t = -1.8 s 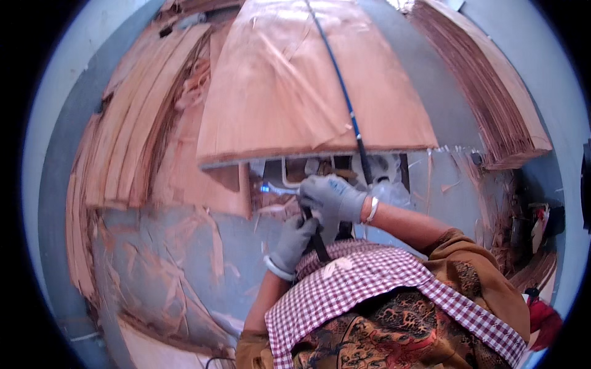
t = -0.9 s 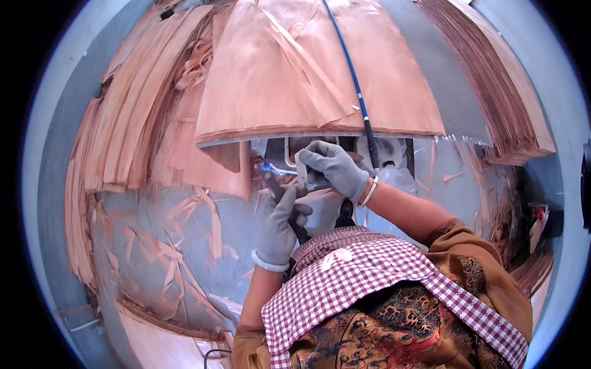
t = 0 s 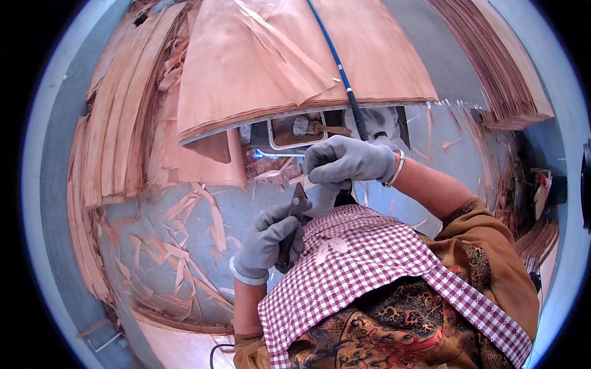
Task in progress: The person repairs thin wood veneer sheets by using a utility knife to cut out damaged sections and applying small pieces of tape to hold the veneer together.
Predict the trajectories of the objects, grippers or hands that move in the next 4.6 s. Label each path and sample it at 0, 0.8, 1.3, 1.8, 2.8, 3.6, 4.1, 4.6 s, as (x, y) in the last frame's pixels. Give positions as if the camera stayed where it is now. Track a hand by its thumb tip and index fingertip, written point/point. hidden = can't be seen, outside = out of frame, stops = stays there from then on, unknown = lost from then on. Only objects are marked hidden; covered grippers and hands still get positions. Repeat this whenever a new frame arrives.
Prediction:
black utility knife: (291, 226) (293, 225) (295, 224) (298, 223) (340, 211) (377, 159) (375, 131) (331, 133)
small pale sharpening stone: (307, 169) (314, 170) (312, 172) (307, 173) (344, 174) (421, 125) hidden hidden
small flat metal blade: hidden hidden hidden hidden hidden hidden (425, 121) (363, 116)
left hand: (291, 219)/(305, 207) (296, 216)/(309, 208) (296, 216)/(308, 209) (302, 218)/(309, 214) (349, 204)/(356, 193) (382, 159)/(378, 147) (379, 128)/(381, 129) (332, 130)/(344, 128)
right hand: (314, 178)/(317, 181) (319, 176)/(320, 180) (318, 181)/(319, 184) (319, 200)/(323, 199) (346, 168)/(338, 173) (426, 122)/(420, 120) (432, 120)/(421, 117) (371, 118)/(365, 118)

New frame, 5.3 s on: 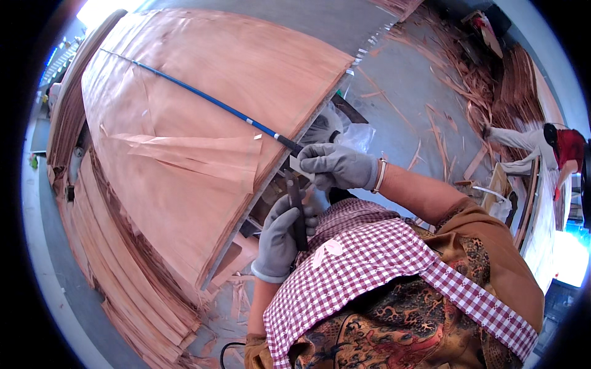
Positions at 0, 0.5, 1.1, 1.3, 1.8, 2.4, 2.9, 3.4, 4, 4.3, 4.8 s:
black utility knife: (296, 212) (303, 211) (304, 210) (303, 210) (307, 209) (309, 210) (307, 215) (306, 215) (309, 204) (321, 197) (314, 187)
small flat metal blade: (301, 167) (303, 164) (307, 161) (308, 162) (310, 160) (313, 163) (307, 165) (306, 165) (314, 165) (329, 154) hidden
left hand: (294, 211)/(299, 194) (299, 214)/(304, 196) (300, 212)/(308, 197) (301, 214)/(306, 198) (306, 213)/(310, 197) (305, 212)/(315, 197) (299, 214)/(312, 199) (301, 216)/(313, 199) (308, 209)/(312, 194) (321, 201)/(328, 187) (316, 200)/(322, 189)
right hand: (305, 161)/(303, 165) (308, 158)/(306, 161) (312, 159)/(313, 160) (313, 159)/(314, 160) (316, 158)/(316, 160) (317, 164)/(321, 164) (310, 169)/(314, 166) (310, 169)/(314, 165) (315, 173)/(314, 172) (334, 159)/(330, 159) (324, 154)/(324, 155)

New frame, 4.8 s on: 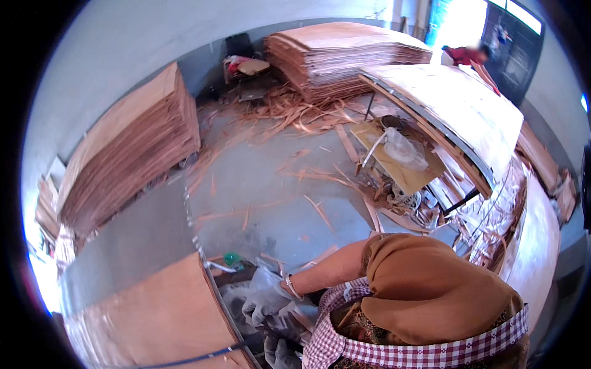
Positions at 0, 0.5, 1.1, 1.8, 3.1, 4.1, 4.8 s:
black utility knife: (282, 338) (284, 317) (296, 298) (309, 267) (308, 273) (307, 275) (305, 278)
left hand: (292, 341)/(287, 333) (279, 320)/(275, 307) (289, 286)/(289, 274) (298, 265)/(300, 254) (301, 271)/(306, 261) (301, 275)/(302, 264) (294, 277)/(293, 267)
right hand: (257, 326)/(258, 325) (262, 298)/(262, 296) (285, 280)/(280, 280) (296, 250)/(292, 247) (290, 253)/(289, 248) (278, 248)/(285, 252) (279, 267)/(272, 264)

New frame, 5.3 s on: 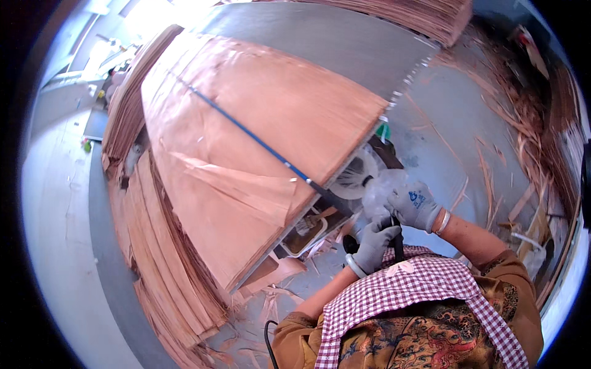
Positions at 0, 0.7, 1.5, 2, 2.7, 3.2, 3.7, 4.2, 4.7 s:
black utility knife: (397, 238) (308, 221) (327, 196) (298, 139) (328, 190) (332, 198) (314, 186) (226, 194) (381, 43)
large thin wood veneer sheet: (286, 101) (286, 101) (297, 88) (264, 73) (245, 109) (233, 136) (215, 144) (173, 168) (229, 77)
left hand: (397, 228)/(400, 224) (305, 217)/(308, 211) (325, 195)/(323, 184) (293, 142)/(296, 140) (244, 197)/(244, 193) (248, 228)/(247, 227) (254, 233)/(247, 230) (239, 274)/(216, 278) (225, 255)/(212, 250)
right hand: (389, 206)/(393, 200) (352, 191)/(352, 187) (350, 122)/(343, 117) (314, 153)/(314, 152) (333, 200)/(335, 198) (334, 213)/(323, 210) (306, 197)/(301, 188) (202, 176)/(211, 187) (362, 37)/(368, 43)

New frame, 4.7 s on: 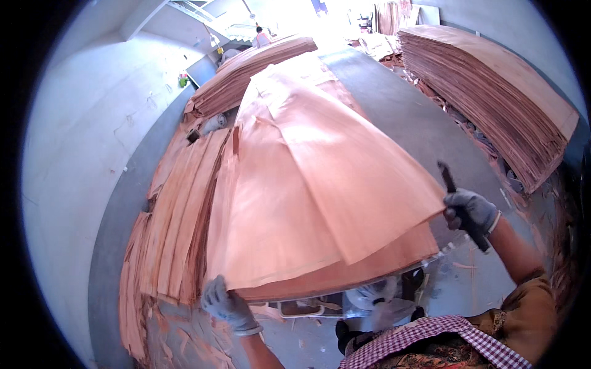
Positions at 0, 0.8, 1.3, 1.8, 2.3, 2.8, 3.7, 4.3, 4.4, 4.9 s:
black utility knife: (462, 208) (513, 250) (512, 193) (518, 240) (514, 214) (511, 248) (456, 246) (433, 265) (429, 266) (428, 263)
long blue rod with black handle: hidden hidden hidden (509, 219) (503, 191) (462, 161) (394, 198) stops
large thin wood veneer sheet: (319, 175) (347, 180) (360, 152) (363, 149) (370, 149) (365, 157) (367, 169) stops
left hand: (229, 287)/(223, 277) (367, 311)/(369, 298) (398, 249)/(400, 241) (403, 263)/(405, 252) (413, 234)/(415, 225) (423, 236)/(425, 222) (395, 297)/(397, 292) (422, 280)/(426, 273) (421, 281)/(426, 273) (425, 284)/(429, 279)
right hand: (450, 192)/(452, 201) (505, 245)/(506, 250) (503, 187)/(503, 189) (513, 234)/(513, 239) (508, 211)/(509, 213) (502, 241)/(502, 243) (456, 257)/(455, 262) (429, 277)/(423, 274) stops

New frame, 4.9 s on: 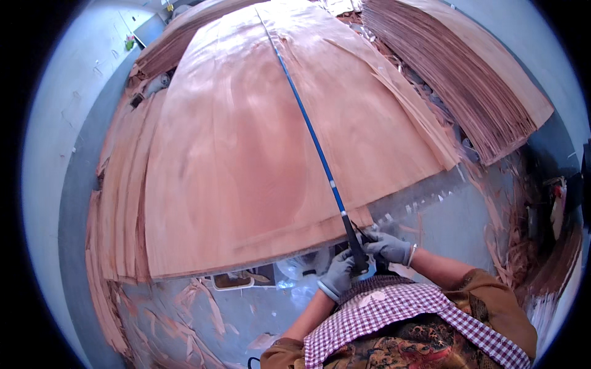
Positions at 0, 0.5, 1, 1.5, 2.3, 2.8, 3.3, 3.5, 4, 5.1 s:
black utility knife: (364, 234) (386, 234) (424, 226) (456, 191) (492, 151) (472, 90) (425, 49) (407, 39) (389, 25) (342, 27)
long blue rod with black handle: (320, 154) (320, 165) (267, 173) (196, 183) stops
large thin wood veneer sheet: (291, 129) (291, 129) (291, 129) (291, 129) (291, 129) (291, 129) (291, 129) (291, 129) (291, 129) (290, 77)
strip of white tape: hidden (373, 250) (413, 236) (441, 205) (493, 153) (470, 96) (434, 84) (423, 73) (396, 52) (325, 21)
narrow veneer offcut strips: (416, 109) (416, 109) (416, 109) (416, 109) (416, 109) (416, 109) (416, 109) (416, 109) (354, 72) (306, 46)
left hand: (360, 257)/(366, 251) (349, 253)/(361, 247) (328, 268)/(325, 271) (415, 228)/(416, 223) (482, 144)/(480, 145) (472, 96)/(470, 95) (418, 91)/(410, 94) (409, 108)/(401, 107) (355, 66)/(355, 71) (415, 107)/(413, 110)
right hand: (363, 248)/(354, 244) (388, 251)/(383, 250) (426, 241)/(417, 236) (454, 202)/(445, 199) (493, 156)/(488, 154) (474, 97)/(469, 96) (426, 53)/(422, 55) (408, 43)/(406, 45) (391, 30)/(388, 31) (342, 29)/(345, 32)

